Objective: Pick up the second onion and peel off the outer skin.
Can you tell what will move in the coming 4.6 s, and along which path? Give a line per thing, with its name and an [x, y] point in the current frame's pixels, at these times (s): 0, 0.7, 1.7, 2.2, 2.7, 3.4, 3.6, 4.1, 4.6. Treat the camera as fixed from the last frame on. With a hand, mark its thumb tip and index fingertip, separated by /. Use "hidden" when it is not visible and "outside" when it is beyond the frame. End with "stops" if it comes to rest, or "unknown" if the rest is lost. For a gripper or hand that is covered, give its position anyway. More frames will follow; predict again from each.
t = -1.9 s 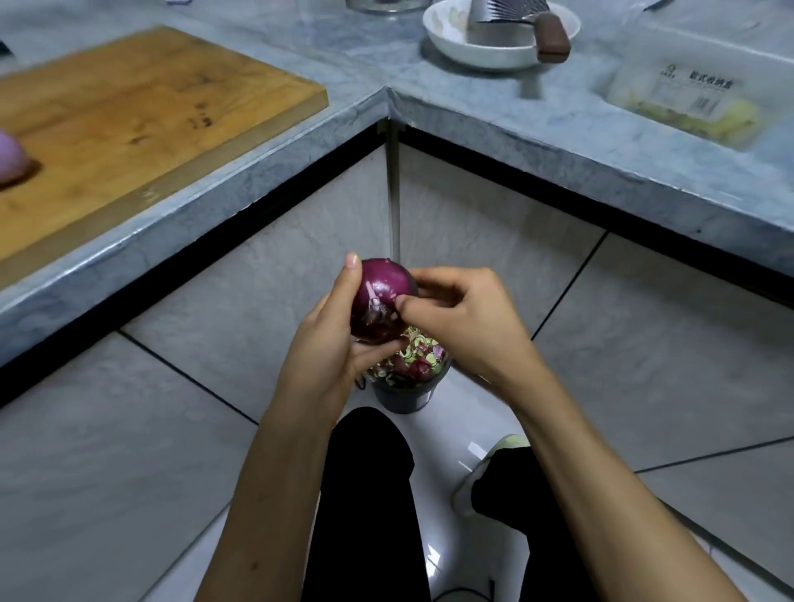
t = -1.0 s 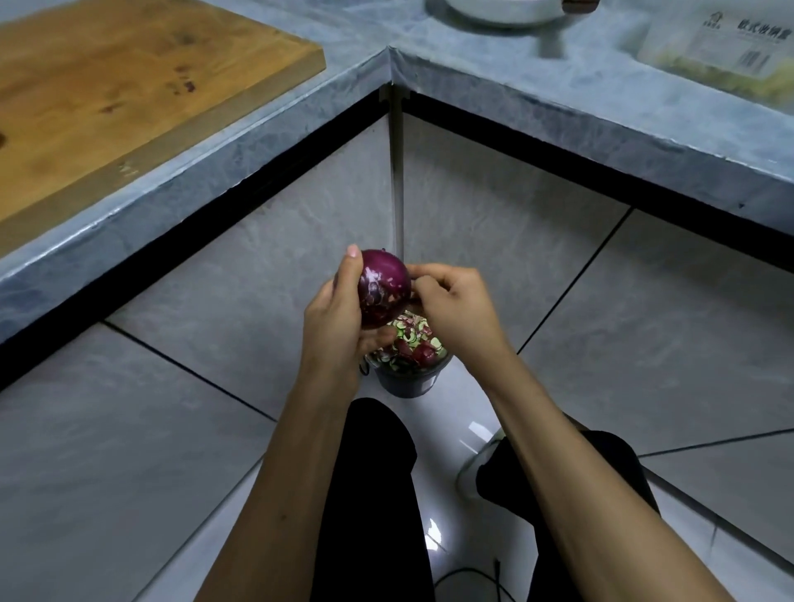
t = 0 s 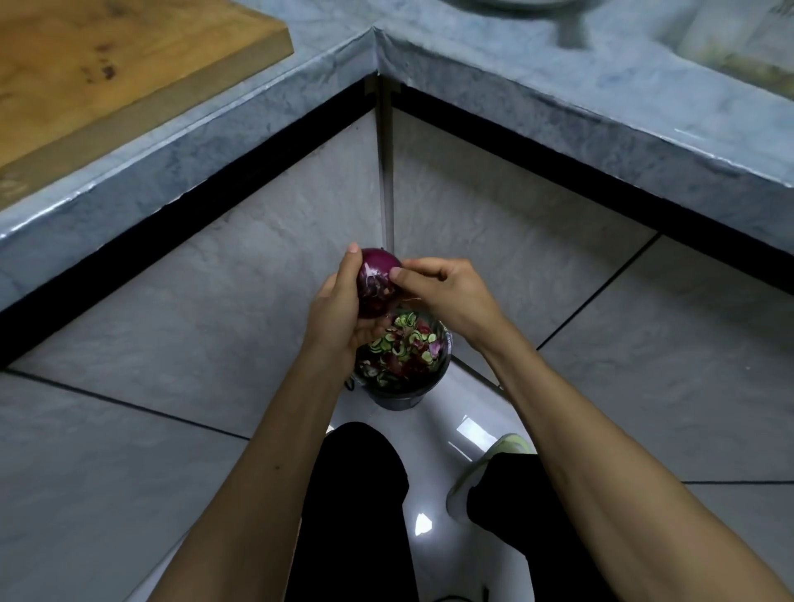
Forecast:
glossy dark purple onion: [378, 281] [382, 283] [371, 292] [372, 287] [373, 284] [382, 287] [385, 289] [360, 296] [375, 291]
left hand: [355, 244]/[377, 272] [357, 248]/[378, 273] [350, 256]/[376, 277] [349, 250]/[376, 278] [354, 243]/[375, 270] [361, 250]/[374, 271] [367, 251]/[379, 273] [342, 264]/[356, 284] [337, 259]/[385, 282]
right hand: [391, 273]/[388, 269] [401, 278]/[392, 288] [393, 272]/[374, 271] [388, 283]/[375, 273] [396, 281]/[394, 292] [410, 283]/[396, 289] [419, 279]/[403, 286] [416, 285]/[423, 306] [384, 310]/[388, 260]

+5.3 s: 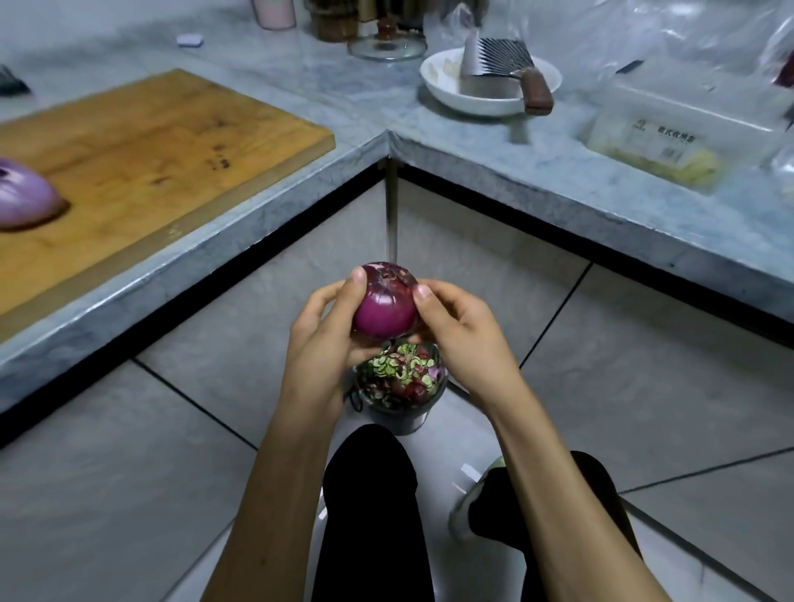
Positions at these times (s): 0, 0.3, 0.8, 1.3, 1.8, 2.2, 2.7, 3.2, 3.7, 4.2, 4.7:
glossy dark purple onion: [386, 299] [377, 302] [359, 308] [365, 319] [372, 329] [375, 320] [387, 321] [366, 322] [379, 317] [369, 321] [367, 320]
left hand: [362, 269]/[369, 281] [338, 274]/[367, 282] [358, 324]/[337, 273] [372, 336]/[350, 275] [380, 338]/[354, 298] [378, 329]/[360, 297] [395, 322]/[374, 303] [366, 321]/[350, 306] [373, 330]/[366, 303] [367, 334]/[351, 296] [368, 332]/[351, 298]
right hand: [419, 289]/[400, 287] [394, 321]/[401, 287] [387, 313]/[399, 284] [397, 323]/[395, 323] [413, 318]/[411, 332] [406, 305]/[410, 331] [423, 309]/[431, 330] [425, 317]/[420, 314] [393, 323]/[397, 299] [403, 323]/[387, 306] [398, 318]/[384, 313]

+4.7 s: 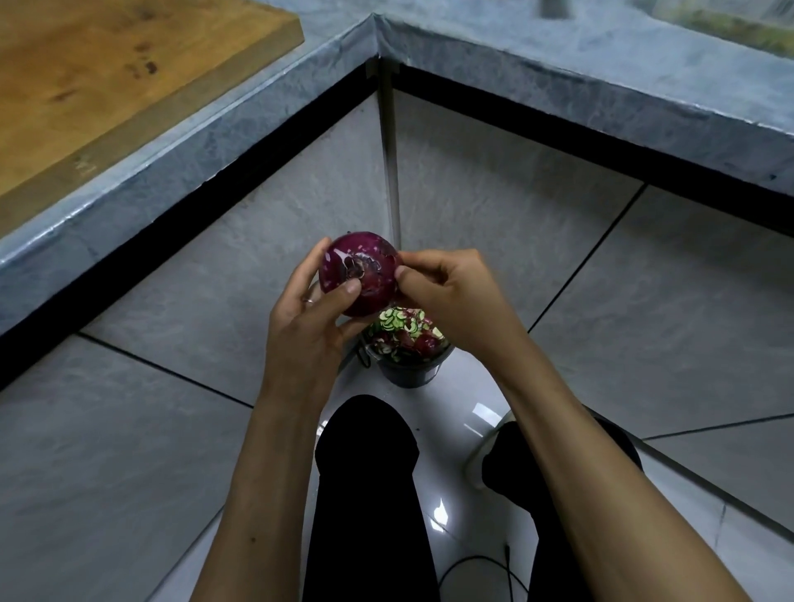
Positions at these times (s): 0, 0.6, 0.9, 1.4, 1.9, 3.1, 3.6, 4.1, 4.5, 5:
glossy dark purple onion: [360, 272] [361, 262] [365, 255] [369, 261] [360, 263] [365, 272] [353, 279] [351, 281] [370, 264] [360, 279]
left hand: [362, 287]/[340, 246] [366, 276]/[331, 236] [369, 270]/[334, 233] [366, 268]/[363, 245] [355, 265]/[363, 256] [353, 272]/[373, 269] [341, 278]/[361, 275] [334, 280]/[355, 274] [350, 266]/[354, 248] [340, 282]/[340, 256]
right hand: [399, 268]/[380, 263] [408, 258]/[400, 271] [423, 250]/[419, 272] [425, 253]/[416, 261] [441, 257]/[435, 269] [402, 269]/[400, 266] [431, 266]/[424, 279] [401, 247]/[396, 270] [397, 259]/[400, 257] [399, 278]/[393, 278]

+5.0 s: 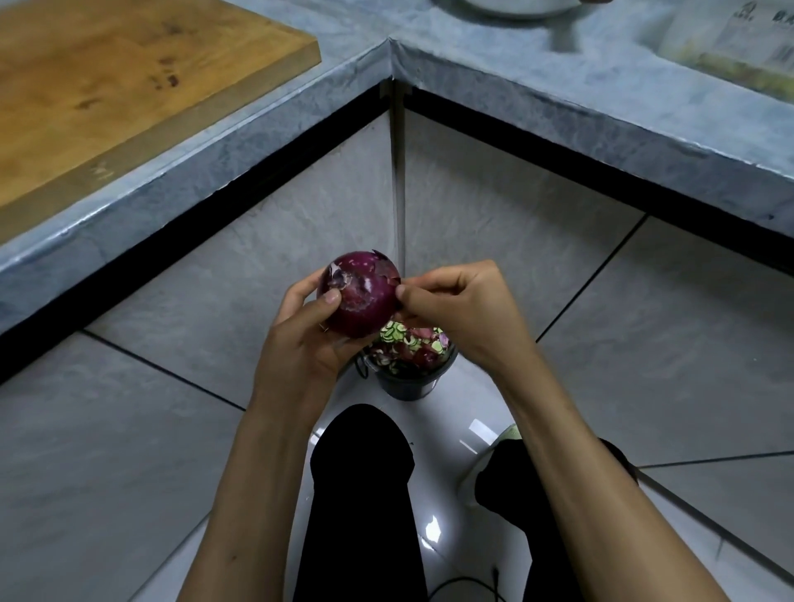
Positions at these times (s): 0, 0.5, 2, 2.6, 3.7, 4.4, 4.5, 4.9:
glossy dark purple onion: [361, 293] [365, 297] [389, 303] [362, 310] [275, 315] [218, 327] [253, 314] [308, 281]
left hand: [341, 295]/[343, 269] [345, 300]/[348, 277] [379, 308]/[374, 269] [349, 312]/[359, 296] [313, 365]/[246, 273] [254, 381]/[192, 284] [284, 364]/[234, 274] [331, 317]/[279, 250]
right hand: [399, 294]/[393, 294] [412, 281]/[406, 291] [431, 293]/[413, 284] [442, 284]/[436, 298] [318, 286]/[306, 259] [248, 240]/[268, 273] [302, 232]/[319, 267] [363, 275]/[327, 244]

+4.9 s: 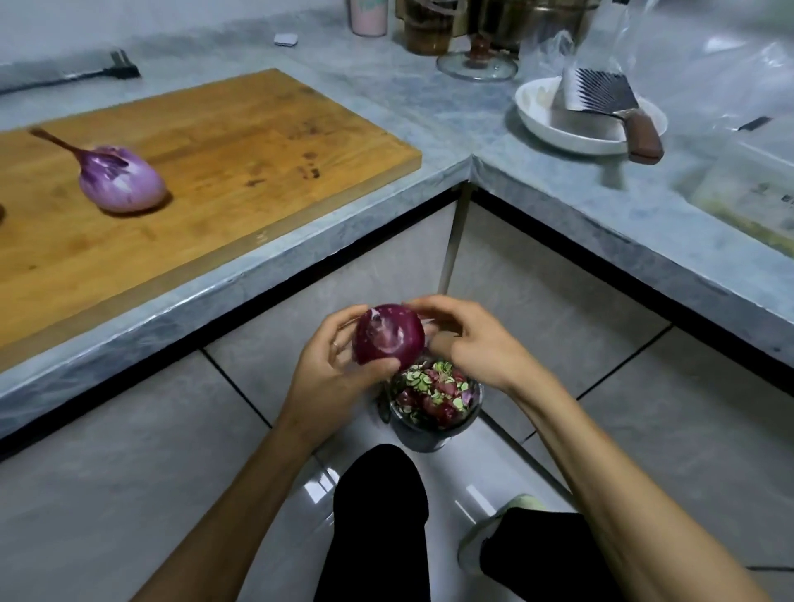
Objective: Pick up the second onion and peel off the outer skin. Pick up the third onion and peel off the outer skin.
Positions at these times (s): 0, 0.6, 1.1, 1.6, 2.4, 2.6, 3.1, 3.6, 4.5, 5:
glossy dark purple onion: [388, 338] [3, 267] [18, 204] outside outside outside hidden hidden hidden hidden
reddish onion with papery brown skin: outside outside outside outside [258, 312] [345, 323] [421, 352] [445, 356] [420, 344] [431, 343]
left hand: [409, 373]/[372, 311] [81, 289]/outside [78, 215]/outside outside [258, 384]/[189, 272] [363, 384]/[311, 286] [447, 388]/[419, 325] [465, 391]/[449, 337] [440, 343]/[419, 314] [449, 363]/[425, 321]
right hand: [433, 340]/[406, 309] [182, 269]/[156, 242] [128, 247]/[110, 240] [65, 238]/[48, 228] [234, 320]/[235, 270] [374, 320]/[361, 295] [453, 347]/[451, 343] [464, 354]/[469, 354] [444, 336]/[444, 334] [454, 340]/[453, 342]

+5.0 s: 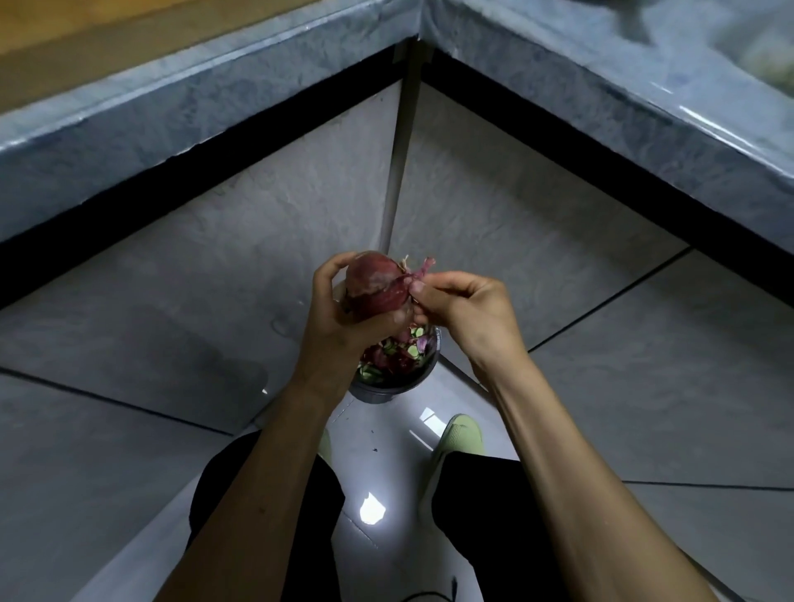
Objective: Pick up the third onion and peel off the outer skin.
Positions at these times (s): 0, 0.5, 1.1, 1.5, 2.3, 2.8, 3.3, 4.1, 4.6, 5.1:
reddish onion with papery brown skin: [378, 292] [389, 303] [374, 301] [359, 303] [374, 302] [375, 307] [376, 314] [386, 307] [387, 306] [372, 323]
left hand: [405, 321]/[368, 263] [411, 325]/[381, 272] [375, 318]/[379, 280] [361, 303]/[377, 283] [363, 308]/[378, 286] [364, 315]/[373, 291] [388, 297]/[379, 291] [387, 303]/[391, 286] [382, 302]/[387, 286] [383, 296]/[388, 299]
right hand: [410, 288]/[409, 291] [432, 292]/[433, 311] [433, 297]/[428, 300] [434, 298]/[428, 309] [432, 290]/[424, 299] [428, 282]/[417, 277] [405, 294]/[403, 296] [429, 276]/[428, 285] [425, 272]/[414, 276] [421, 293]/[413, 293]

